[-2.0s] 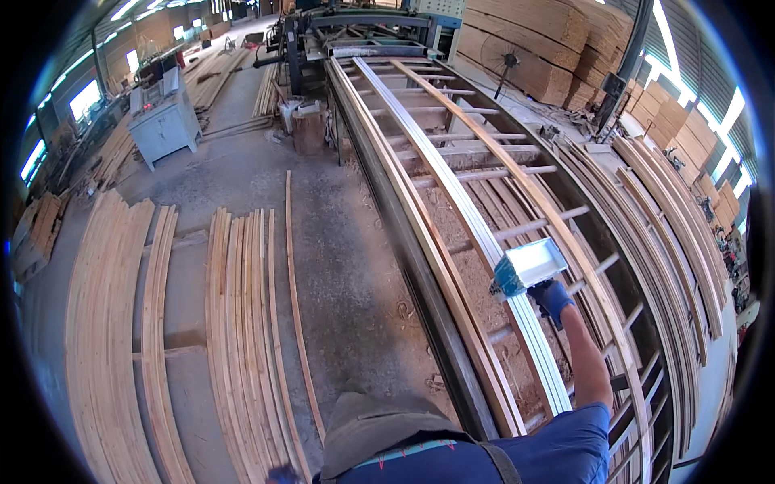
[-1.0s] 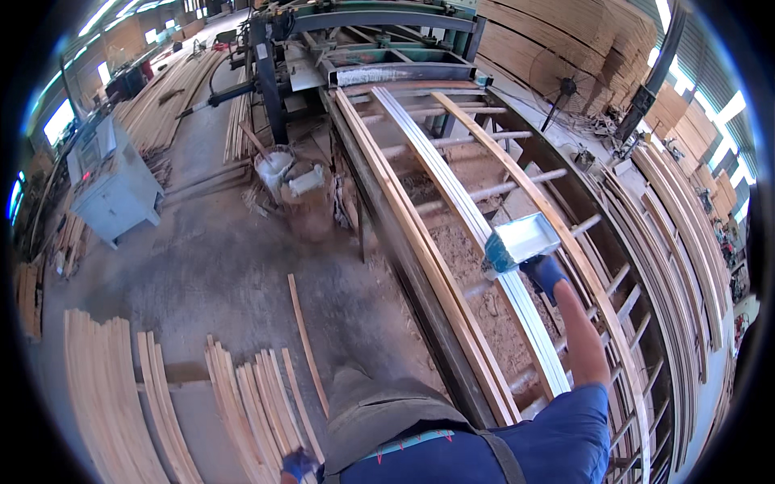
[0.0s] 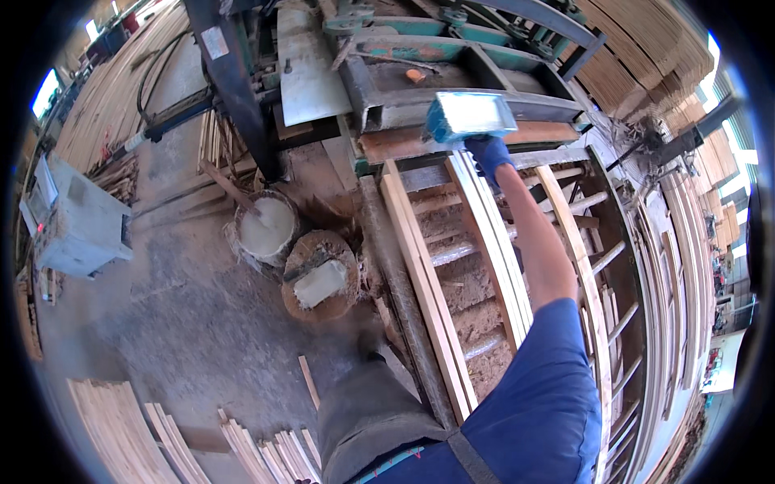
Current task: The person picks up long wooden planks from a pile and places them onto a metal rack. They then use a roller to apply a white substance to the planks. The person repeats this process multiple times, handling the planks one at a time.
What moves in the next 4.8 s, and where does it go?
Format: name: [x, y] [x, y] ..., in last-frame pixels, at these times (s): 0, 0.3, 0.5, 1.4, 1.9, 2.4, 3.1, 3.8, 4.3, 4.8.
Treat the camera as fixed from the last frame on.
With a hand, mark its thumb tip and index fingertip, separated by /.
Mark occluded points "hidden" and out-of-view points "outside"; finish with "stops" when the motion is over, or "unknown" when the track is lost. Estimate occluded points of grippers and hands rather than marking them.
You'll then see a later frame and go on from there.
blue glue roller with hopper: [470, 117] [476, 155] [386, 235] [325, 280] [320, 289] stops
long glue-coated wooden plank: [506, 248] [506, 248] [506, 248] [506, 248] [506, 248] [506, 248] outside outside outside [581, 477]
long glue-coated wooden plank: [499, 250] [499, 250] [499, 250] [499, 250] [499, 250] [499, 250] outside outside outside outside
long glue-coated wooden plank: [492, 253] [492, 253] [492, 253] [492, 253] [492, 253] [492, 253] outside outside outside outside
left hand: [300, 473]/[310, 475] [293, 448]/[300, 451] [260, 402]/[270, 405] [241, 436]/[251, 441] [248, 367]/[262, 378] [486, 304]/[482, 313] [508, 302]/[514, 307] [566, 329]/[557, 327] [571, 322]/[563, 323] [541, 322]/[550, 329]
right hand: [465, 140]/[470, 148] [484, 181]/[484, 192] [408, 263]/[409, 266] [333, 298]/[341, 299] [359, 402]/[362, 397] outside outside outside outside outside

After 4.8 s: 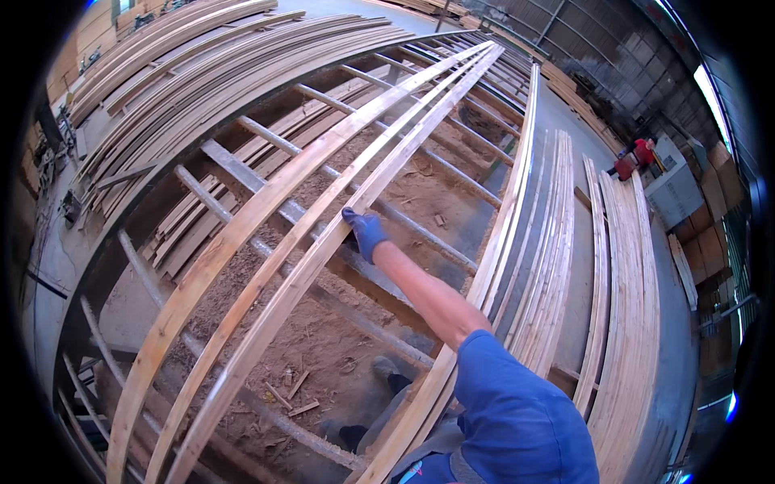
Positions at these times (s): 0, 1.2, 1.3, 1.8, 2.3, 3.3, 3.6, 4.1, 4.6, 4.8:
long glue-coated wooden plank: [309, 219] [309, 219] [309, 219] [184, 373] [201, 359] [409, 184] stops
long glue-coated wooden plank: [334, 229] [224, 344] [224, 344] [184, 400] [205, 388] [424, 190] stops
long glue-coated wooden plank: [339, 232] [300, 379] [272, 404] [260, 412] [281, 376] [296, 361] [383, 256] [370, 198] [339, 201] [144, 459]
left hand: [170, 482]/[166, 467] outside/[234, 483] [224, 476]/[233, 468] [218, 473]/[229, 468] [216, 473]/[226, 467] outside/[211, 478] outside outside [169, 427]/[180, 418] [161, 412]/[176, 409]
right hand: [346, 207]/[346, 216] [310, 286]/[314, 270] [296, 294]/[287, 275] [287, 274]/[277, 267] [285, 291]/[273, 280] [429, 194]/[421, 204] [427, 192]/[422, 199] [411, 153]/[406, 160] [414, 253]/[409, 244] [439, 334]/[432, 318]

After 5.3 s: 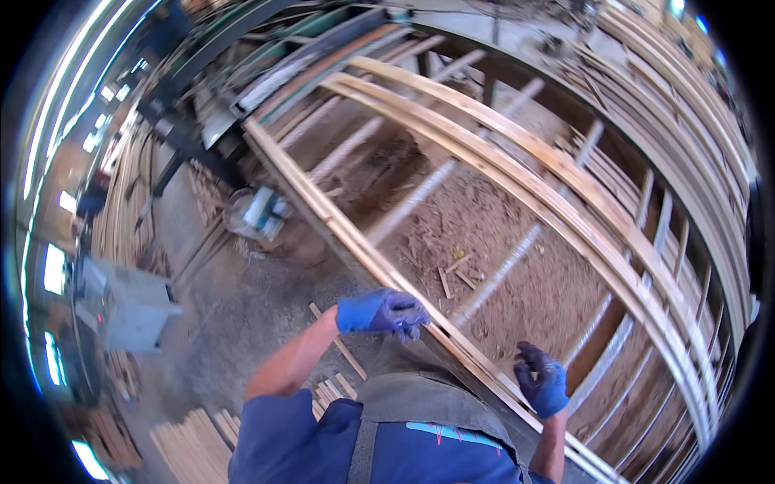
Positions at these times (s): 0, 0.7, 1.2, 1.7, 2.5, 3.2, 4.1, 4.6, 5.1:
bundle of long wooden planks: hidden hidden hidden hidden hidden outside outside outside [222, 475]
left hand: [423, 315]/[427, 321] [246, 327]/[258, 329] [254, 361]/[265, 366] [230, 364]/[235, 361] [229, 369]/[236, 370] [253, 401]/[260, 398] [103, 389]/[103, 386] [114, 410]/[117, 410] [161, 430]/[163, 425]
right hand: [521, 366]/[524, 348] [304, 162]/[320, 157] [335, 184]/[349, 188] [263, 168]/[271, 161] [281, 122]/[283, 114] [237, 176]/[239, 171] [157, 350]/[160, 349] [157, 378]/[160, 376] [170, 418]/[173, 414]

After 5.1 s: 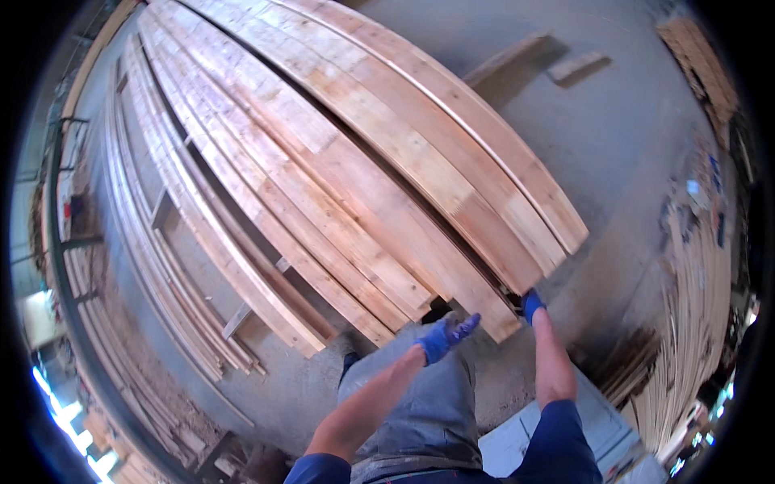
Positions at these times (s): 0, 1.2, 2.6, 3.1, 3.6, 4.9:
bundle of long wooden planks: [345, 169] [115, 227] [128, 399] [128, 397] [121, 418] [158, 474]
left hand: [475, 318]/[469, 331] [303, 420]/[307, 392] [201, 468]/[207, 463] [214, 483]/[222, 481] [163, 469]/[170, 468] outside
right hand: [513, 283]/[509, 289] [348, 351]/[342, 350] [198, 440]/[207, 440] [148, 396]/[152, 395] [158, 457]/[157, 452] [151, 472]/[151, 469]

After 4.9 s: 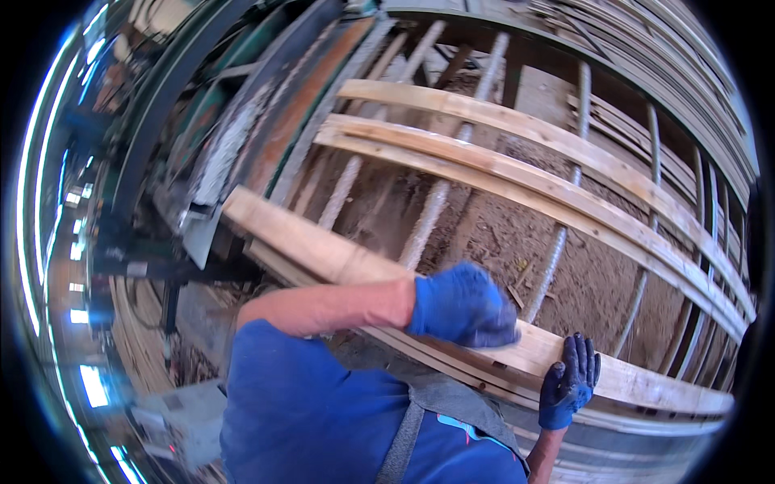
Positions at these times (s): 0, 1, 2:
bundle of long wooden planks: [533, 348] [472, 289] [381, 247]
left hand: [510, 333]/[490, 326] [309, 339]/[284, 325] [241, 198]/[262, 195]
right hand: [561, 362]/[572, 341] [553, 314]/[566, 313] [471, 271]/[476, 283]

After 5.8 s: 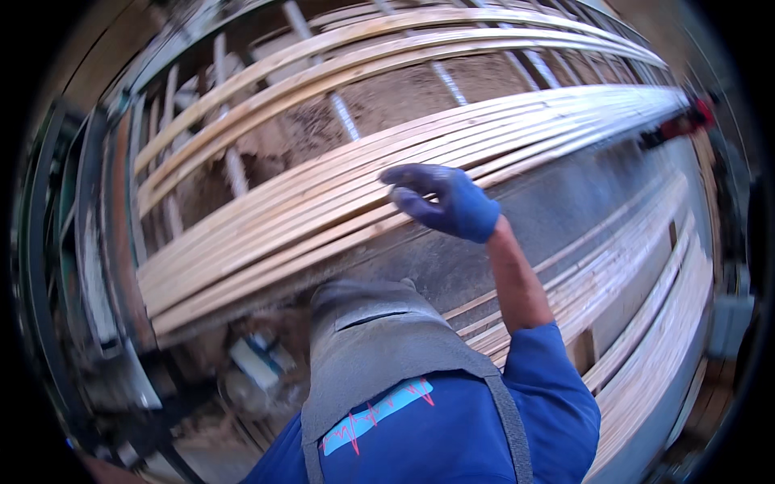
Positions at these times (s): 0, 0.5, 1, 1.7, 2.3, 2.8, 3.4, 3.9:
blue glue roller with hopper: [258, 361] [258, 361] [258, 361] [256, 359] [240, 367] [300, 187] [136, 265] [153, 246]
long bare wooden plank: hidden hidden outside [500, 410] hidden hidden hidden hidden
right hand: [399, 197]/[390, 179] [328, 305]/[307, 292] [226, 195]/[224, 183] [278, 342]/[277, 333] [254, 360]/[253, 351] [353, 170]/[350, 170] [151, 255]/[165, 246] [180, 216]/[189, 214]

